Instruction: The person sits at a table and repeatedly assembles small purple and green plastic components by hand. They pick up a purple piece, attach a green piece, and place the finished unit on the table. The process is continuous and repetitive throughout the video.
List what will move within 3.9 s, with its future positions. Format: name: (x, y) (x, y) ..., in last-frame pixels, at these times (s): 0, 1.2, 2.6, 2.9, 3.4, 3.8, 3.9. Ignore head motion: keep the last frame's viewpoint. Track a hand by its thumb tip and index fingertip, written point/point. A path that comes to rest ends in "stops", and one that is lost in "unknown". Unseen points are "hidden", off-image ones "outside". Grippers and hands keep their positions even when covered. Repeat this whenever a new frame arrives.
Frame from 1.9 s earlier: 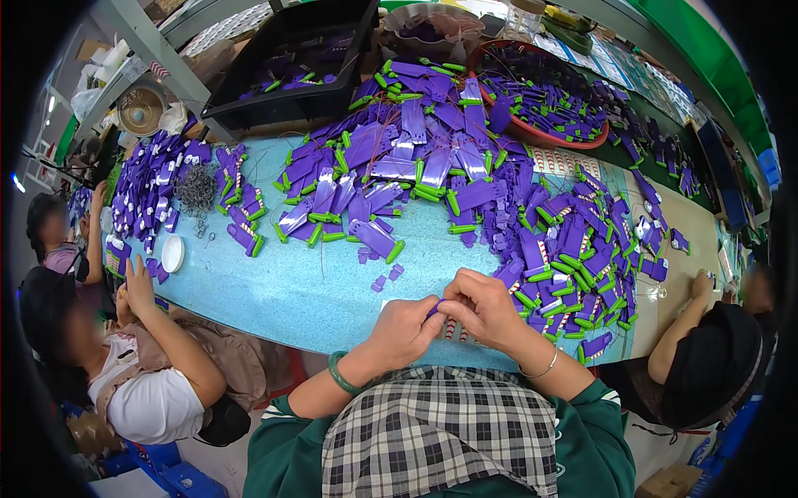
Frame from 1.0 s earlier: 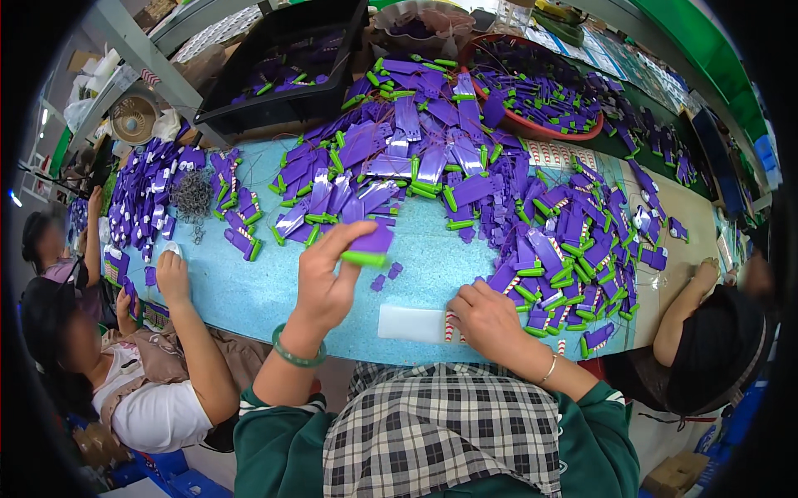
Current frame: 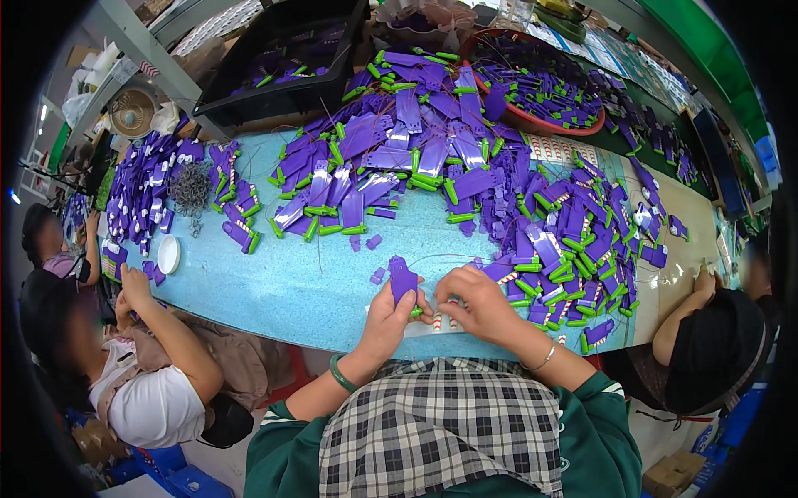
purple toy wing with green tip: (404, 285) (414, 276) (426, 299) (418, 301) (427, 320) (432, 305) (442, 297)
red and white striped sticker: (438, 320) (434, 279) hidden (430, 301) (441, 318) (446, 300) hidden
left hand: (415, 292)/(422, 284) (419, 293)/(429, 264) (424, 299)/(422, 304) (406, 305)/(411, 311) (410, 318)/(416, 321) (426, 307)/(424, 302) (435, 296)/(432, 288)
right hand: (442, 305)/(446, 300) (431, 291)/(437, 284) (450, 266)/(427, 267) (427, 281)/(423, 282) (414, 294)/(415, 312) (456, 294)/(457, 292) (458, 289)/(458, 279)

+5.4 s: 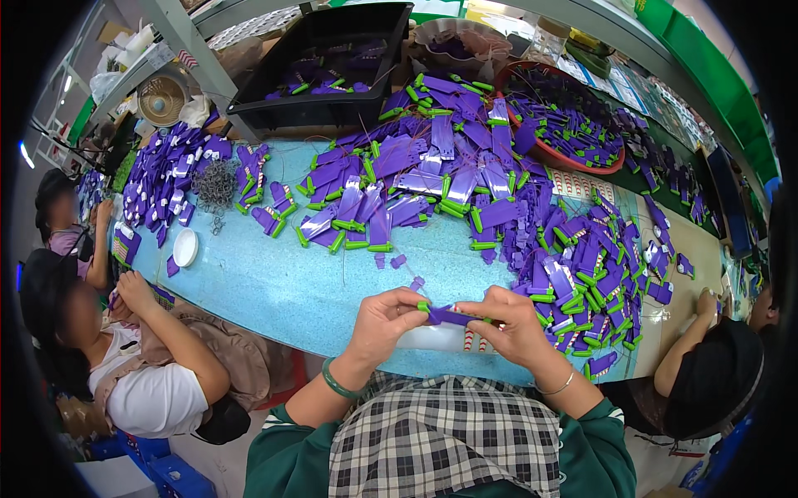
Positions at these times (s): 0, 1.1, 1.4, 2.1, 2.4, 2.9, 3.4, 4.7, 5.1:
purple toy wing with green tip: (461, 317) (273, 286) (330, 288) (432, 318) (441, 327) hidden hidden hidden hidden
purple toy wing with green tip: (435, 314) (273, 288) (327, 290) (428, 319) (439, 329) hidden hidden hidden hidden
purple toy wing with green tip: hidden hidden hidden hidden hidden hidden (328, 171) (425, 297) (427, 296)
small purple plastic connector: (416, 283) (415, 286) (421, 280) (438, 309) hidden hidden hidden hidden hidden
red and white striped sticker: (459, 310) (288, 284) (342, 290) hidden hidden hidden hidden hidden hidden
red and white striped sticker: (469, 339) (469, 339) (469, 339) (469, 339) (469, 339) (469, 339) (469, 339) (453, 299) (448, 303)
left hand: (426, 318)/(430, 307) (283, 277)/(289, 273) (333, 281)/(342, 277) (442, 323)/(436, 322) (451, 327)/(451, 330) (369, 213)/(354, 191) (339, 172)/(330, 163) (430, 307)/(437, 289) (430, 314)/(440, 282)
right hand: (470, 329)/(459, 309) (436, 286)/(432, 282) (434, 284)/(426, 277) (443, 311)/(450, 307) (446, 317)/(455, 315) (549, 270)/(557, 255) (470, 332)/(471, 325) (449, 314)/(454, 310) (445, 316)/(452, 310)

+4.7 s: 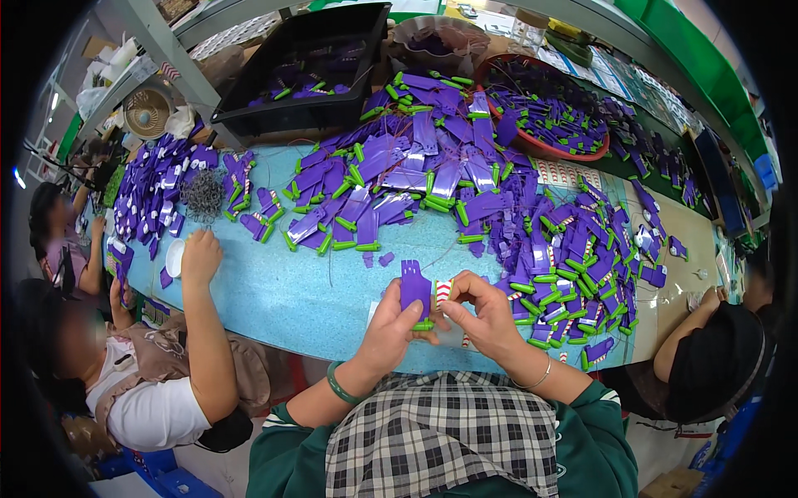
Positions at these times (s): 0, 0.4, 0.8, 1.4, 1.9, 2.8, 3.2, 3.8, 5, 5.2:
purple toy wing with green tip: (415, 294) (417, 292) (419, 294) (427, 307) (445, 321) (437, 339) (440, 341) (483, 269) (409, 314) (404, 326)
purple toy wing with green tip: hidden hidden hidden hidden hidden hidden hidden (403, 201) (422, 309) (412, 324)
red and white striped sticker: (443, 294) (437, 298) (439, 298) (446, 308) (433, 328) (451, 334) (448, 323) (499, 268) (417, 306) (415, 322)
left hand: (420, 303)/(426, 284) (421, 310)/(429, 278) (429, 318)/(434, 283) (438, 322)/(446, 304) (447, 311)/(458, 337) (422, 337)/(426, 344) (424, 339)/(430, 340) (408, 232)/(410, 221) (425, 323)/(424, 311) (416, 334)/(412, 322)
right hand: (439, 309)/(445, 305) (435, 311)/(443, 305) (436, 312)/(445, 307) (440, 313)/(453, 299) (430, 328)/(430, 310) (433, 309)/(443, 322) (439, 335)/(450, 359) (483, 288)/(478, 272) (437, 337)/(424, 308) (429, 330)/(417, 315)

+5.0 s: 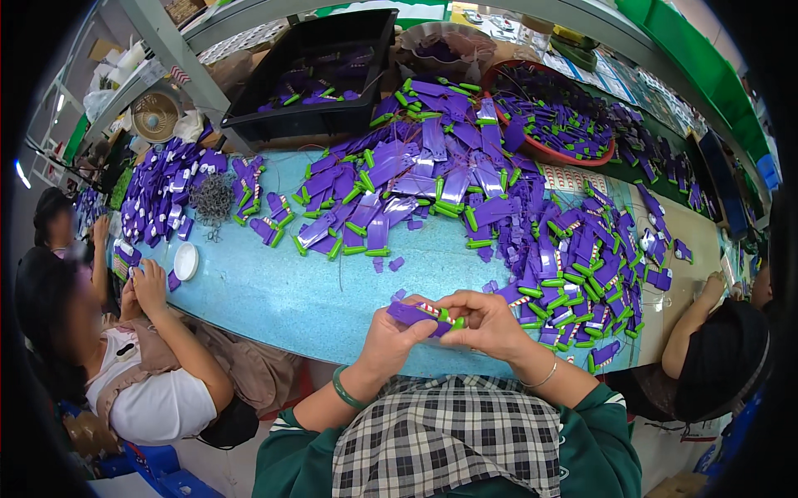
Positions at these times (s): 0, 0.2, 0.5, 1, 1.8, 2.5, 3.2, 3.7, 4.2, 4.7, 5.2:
purple toy wing with green tip: (419, 317) (414, 329) (356, 306) (331, 293) (433, 326) hidden hidden hidden hidden hidden hidden
purple toy wing with green tip: (431, 312) (422, 328) (359, 305) (334, 294) (431, 328) hidden hidden hidden hidden hidden hidden
purple toy wing with green tip: (313, 233) (313, 233) (313, 233) (313, 233) (313, 233) (318, 234) (441, 315) (442, 313) (437, 317) (427, 301) (431, 302)
small purple plastic connector: (397, 264) (397, 264) (397, 264) (408, 279) hidden hidden hidden hidden hidden hidden hidden
red and white striped sticker: (426, 310) (427, 325) (393, 314) (342, 296) hidden hidden hidden hidden hidden hidden hidden
red and white striped sticker: (474, 339) (474, 339) (474, 339) (474, 339) (474, 339) (474, 339) (474, 339) (474, 339) (469, 326) (457, 302) (450, 307)
left hand: (434, 327)/(434, 314) (425, 337)/(422, 325) (361, 315)/(359, 306) (332, 288)/(340, 282) (442, 329)/(446, 329) (325, 241)/(319, 227) (443, 324)/(450, 314) (444, 322)/(450, 316) (453, 330)/(455, 324) (435, 311)/(439, 293) (434, 322)/(442, 290)
right hand: (446, 340)/(433, 311) (439, 334)/(427, 318) (416, 277)/(420, 272) (416, 284)/(413, 273) (435, 317)/(445, 314) (509, 317)/(512, 300) (469, 332)/(471, 325) (467, 328)/(469, 324) (475, 325)/(478, 316) (453, 318)/(458, 311) (447, 319)/(455, 315)

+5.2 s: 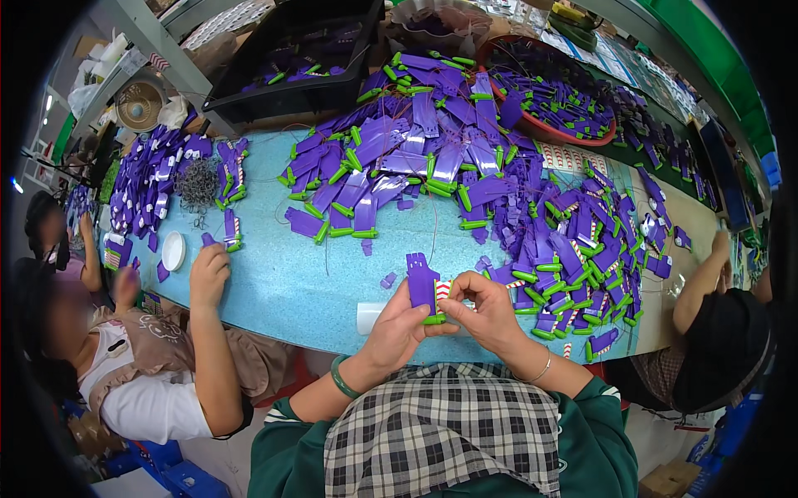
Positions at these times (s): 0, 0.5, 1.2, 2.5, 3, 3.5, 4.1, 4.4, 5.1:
purple toy wing with green tip: (423, 288) (427, 294) (443, 324) (446, 326) (495, 258) (471, 286) (440, 298) (451, 278) (454, 310)
purple toy wing with green tip: hidden hidden hidden hidden hidden (374, 176) (427, 310) (433, 294) (431, 310)
red and white striped sticker: (443, 293) (446, 298) (431, 329) (457, 317) (508, 258) (484, 278) (456, 286) (458, 291) (462, 302)
left hand: (426, 308)/(434, 274) (443, 315)/(447, 288) (444, 312)/(455, 346) (426, 327)/(431, 324) (397, 210)/(402, 202) (382, 204)/(386, 195) (442, 288)/(434, 285) (433, 301)/(434, 279) (417, 314)/(418, 302)
right hand: (439, 304)/(448, 300) (444, 304)/(457, 305) (431, 325)/(426, 315) (465, 333)/(467, 343) (495, 274)/(490, 258) (478, 295)/(468, 278) (455, 308)/(443, 287) (458, 295)/(446, 277) (471, 317)/(448, 296)

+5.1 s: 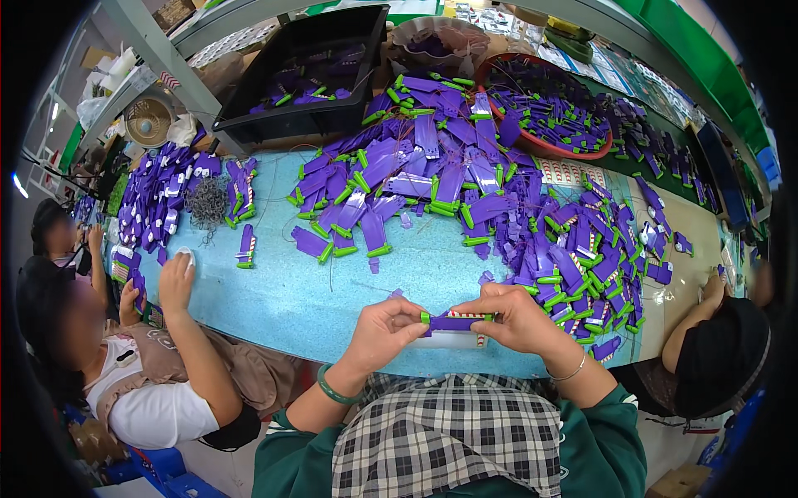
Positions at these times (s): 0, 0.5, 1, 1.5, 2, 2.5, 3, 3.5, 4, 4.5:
purple toy wing with green tip: (459, 322) (445, 340) (427, 340) (407, 326) (278, 303) (331, 296) (426, 314) (455, 327) hidden hidden
purple toy wing with green tip: (436, 324) (436, 340) (423, 343) (410, 328) (281, 305) (335, 297) (425, 315) (453, 328) hidden hidden
purple toy wing with green tip: (313, 243) (313, 243) (313, 243) (313, 243) (313, 243) (313, 243) (313, 243) (313, 243) (308, 243) (429, 322)
small purple plastic connector: (397, 295) (397, 295) (397, 295) (397, 295) (397, 295) (410, 305) (431, 305) hidden hidden hidden
red and white striped sticker: (466, 315) (447, 334) (438, 331) (422, 328) (291, 299) (343, 300) hidden hidden hidden hidden
left hand: (424, 327)/(424, 316) (420, 339)/(420, 331) (420, 332)/(419, 328) (409, 328)/(415, 316) (277, 298)/(285, 288) (332, 288)/(341, 283) (436, 322)/(432, 319) (426, 306)/(429, 302) (317, 244)/(311, 241) (429, 330)/(429, 310)
right hand: (476, 330)/(453, 309) (456, 342)/(433, 321) (437, 348)/(423, 327) (430, 321)/(421, 303) (436, 278)/(435, 276) (414, 301)/(411, 299) (436, 306)/(444, 302) (469, 292)/(473, 289) (493, 321)/(497, 308) (475, 324)/(474, 323)

